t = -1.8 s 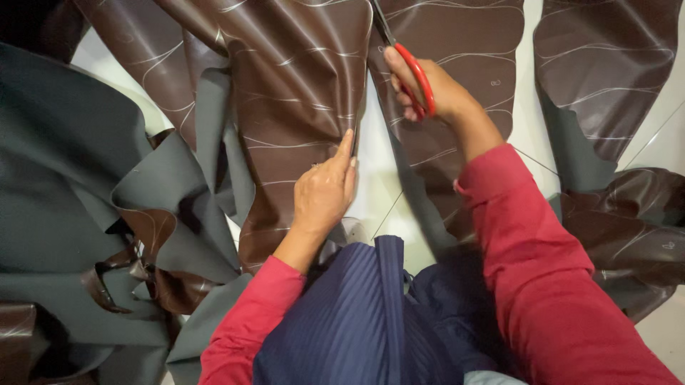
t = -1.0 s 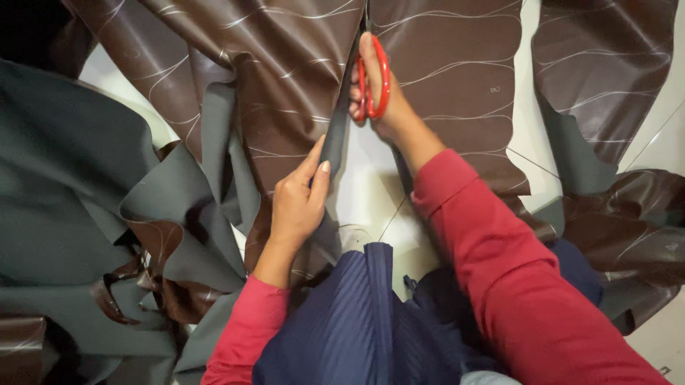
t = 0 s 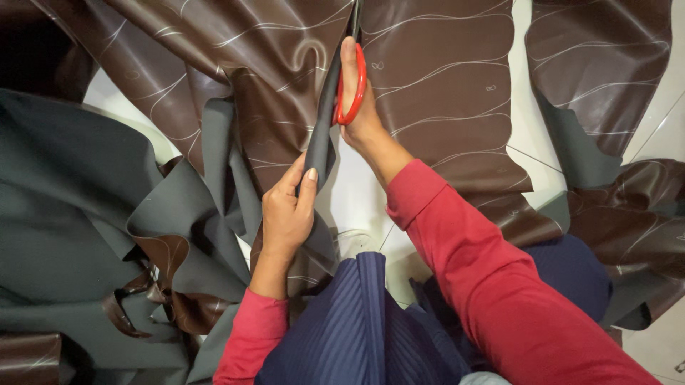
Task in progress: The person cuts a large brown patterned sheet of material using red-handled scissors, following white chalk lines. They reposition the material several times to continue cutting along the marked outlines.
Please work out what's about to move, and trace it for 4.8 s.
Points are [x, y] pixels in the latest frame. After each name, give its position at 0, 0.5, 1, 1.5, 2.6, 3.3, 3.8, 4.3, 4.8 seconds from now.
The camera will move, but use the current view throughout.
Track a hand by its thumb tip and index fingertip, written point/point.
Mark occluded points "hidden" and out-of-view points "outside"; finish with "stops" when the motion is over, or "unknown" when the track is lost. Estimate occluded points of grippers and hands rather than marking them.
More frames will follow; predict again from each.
red-handled scissors: [352, 60] [377, 60] [385, 46] [382, 24] outside outside [368, 64] [449, 209] [447, 212]
large brown chalk-marked sheet: [287, 96] [285, 93] [290, 91] [292, 87] [288, 73] [288, 62] [277, 55] [337, 66] [339, 64]
left hand: [311, 171]/[309, 148] [309, 171]/[305, 149] [313, 171]/[308, 149] [313, 173]/[310, 151] [305, 176]/[301, 158] [301, 178]/[302, 171] [305, 184]/[304, 176] [362, 233]/[373, 204] [335, 257]/[336, 228]
right hand: [351, 28]/[331, 60] [368, 37]/[372, 85] [372, 27]/[380, 76] outside/[370, 51] outside/[358, 22] outside [343, 61]/[368, 77] [438, 218]/[468, 184] [438, 223]/[457, 203]

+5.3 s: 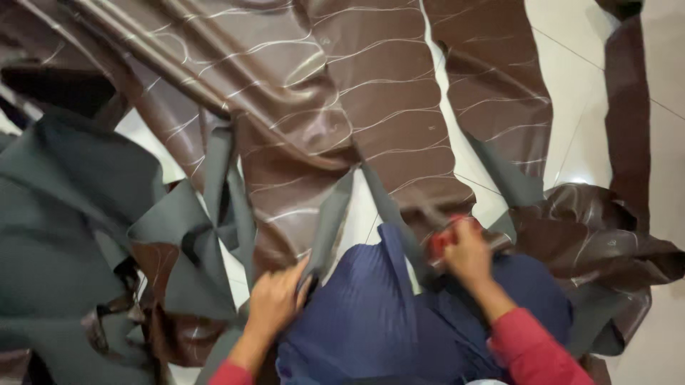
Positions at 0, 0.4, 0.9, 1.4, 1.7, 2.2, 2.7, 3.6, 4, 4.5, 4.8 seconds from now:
red-handled scissors: [444, 230] [545, 199] [463, 200] [455, 200] [450, 200] [443, 200] [432, 202] [436, 212] [480, 229] [432, 125] [402, 84]
large brown chalk-marked sheet: [316, 123] [354, 92] [336, 85] [268, 90] [272, 104] [278, 75] [278, 75] [259, 67] [261, 108] [281, 99] [281, 99]
left hand: [307, 282]/[305, 258] [520, 142]/[497, 111] [275, 206]/[220, 188] [167, 320]/[162, 286] [167, 315]/[145, 284] [364, 251]/[372, 221] [360, 248]/[365, 235] [264, 289]/[261, 265] [290, 358]/[279, 353] [285, 70]/[263, 39] [286, 73]/[255, 39]
right hand: [449, 236]/[453, 222] [524, 189]/[525, 196] [444, 201]/[465, 198] [390, 258]/[389, 254] [404, 267]/[410, 260] [432, 204]/[450, 185] [421, 209]/[439, 198] [425, 218]/[444, 205] [472, 226]/[491, 224] [414, 118]/[448, 94] [388, 72]/[419, 42]

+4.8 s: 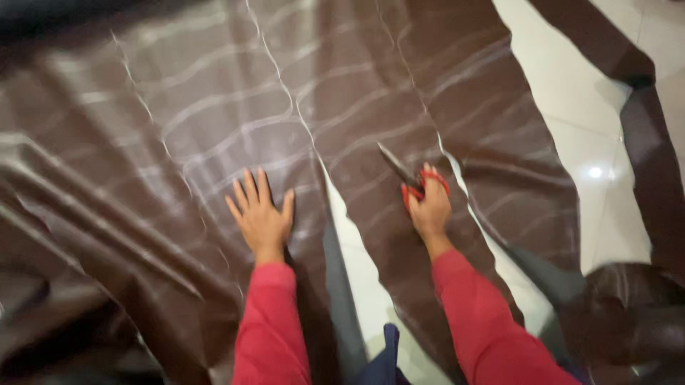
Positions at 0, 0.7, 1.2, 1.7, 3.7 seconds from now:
red-handled scissors: [414, 181] [444, 218] [446, 235] [301, 61] hidden
left hand: [294, 183]/[258, 157] [327, 237]/[298, 215] [303, 198]/[271, 181] [242, 97]/[196, 108] [274, 147]/[228, 152]
right hand: [398, 170]/[426, 139] [428, 213]/[451, 184] [437, 231]/[458, 198] [293, 53]/[297, 31] unknown

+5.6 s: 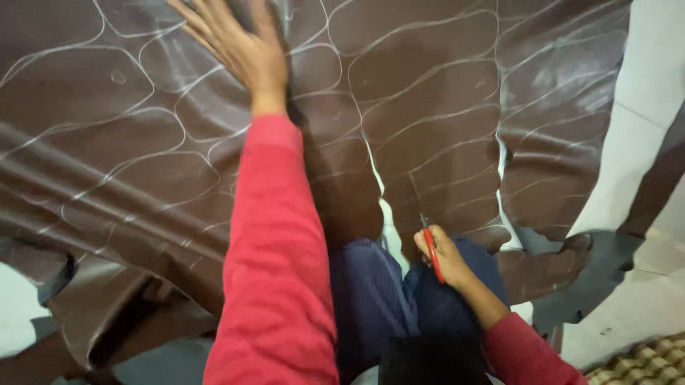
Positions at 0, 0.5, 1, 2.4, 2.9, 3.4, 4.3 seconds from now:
red-handled scissors: [427, 235] [404, 227] [370, 169] [351, 174] [345, 174] [348, 173] [377, 151]
right hand: [411, 231]/[417, 235] [386, 219]/[386, 228] [355, 164]/[358, 183] [345, 170]/[337, 191] [340, 168]/[330, 189] [343, 170]/[333, 191] [370, 155]/[372, 173]

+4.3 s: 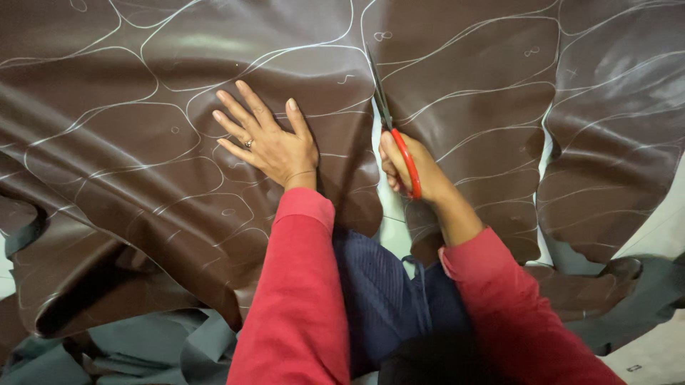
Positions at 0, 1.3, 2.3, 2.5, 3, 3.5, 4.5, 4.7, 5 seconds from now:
red-handled scissors: [394, 134] [396, 128] [389, 78] [394, 78] [400, 71] [377, 53] [345, 60] [356, 57] [373, 29]
left hand: [290, 90]/[231, 71] [294, 93]/[237, 74] [300, 99]/[243, 77] [301, 100]/[244, 79] [302, 102]/[246, 81] [302, 105]/[246, 84] [297, 103]/[241, 83] [298, 107]/[242, 87] [301, 113]/[247, 93]
right hand: [385, 136]/[386, 159] [387, 128]/[392, 157] [383, 75]/[379, 112] [387, 74]/[391, 114] [388, 69]/[401, 106] [370, 45]/[364, 89] [344, 52]/[327, 91] [351, 52]/[341, 95] [369, 21]/[362, 70]

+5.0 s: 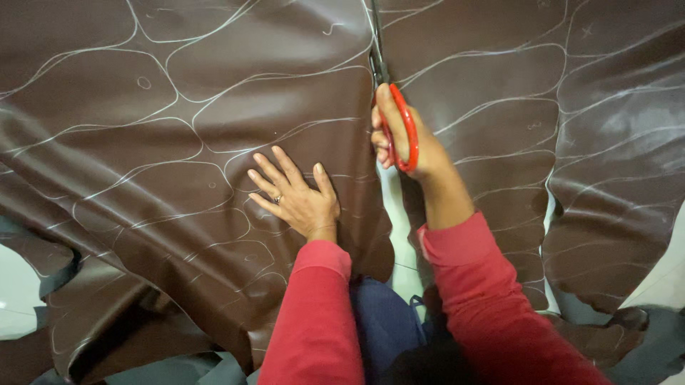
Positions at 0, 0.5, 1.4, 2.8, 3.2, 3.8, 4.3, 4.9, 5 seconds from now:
red-handled scissors: [390, 94] [401, 97] [384, 89] [389, 35] [391, 26] [366, 18] [353, 19] [346, 17] [346, 15]
left hand: [318, 160]/[270, 142] [323, 171]/[276, 153] [327, 183]/[279, 165] [333, 185]/[285, 167] [333, 184]/[285, 166] [332, 182]/[283, 163] [329, 178]/[280, 160] stops
right hand: [386, 88]/[378, 126] [395, 93]/[398, 133] [375, 86]/[372, 124] [380, 27]/[375, 75] [381, 15]/[383, 66] outside/[348, 55] outside/[334, 49] outside/[325, 41] outside/[325, 38]

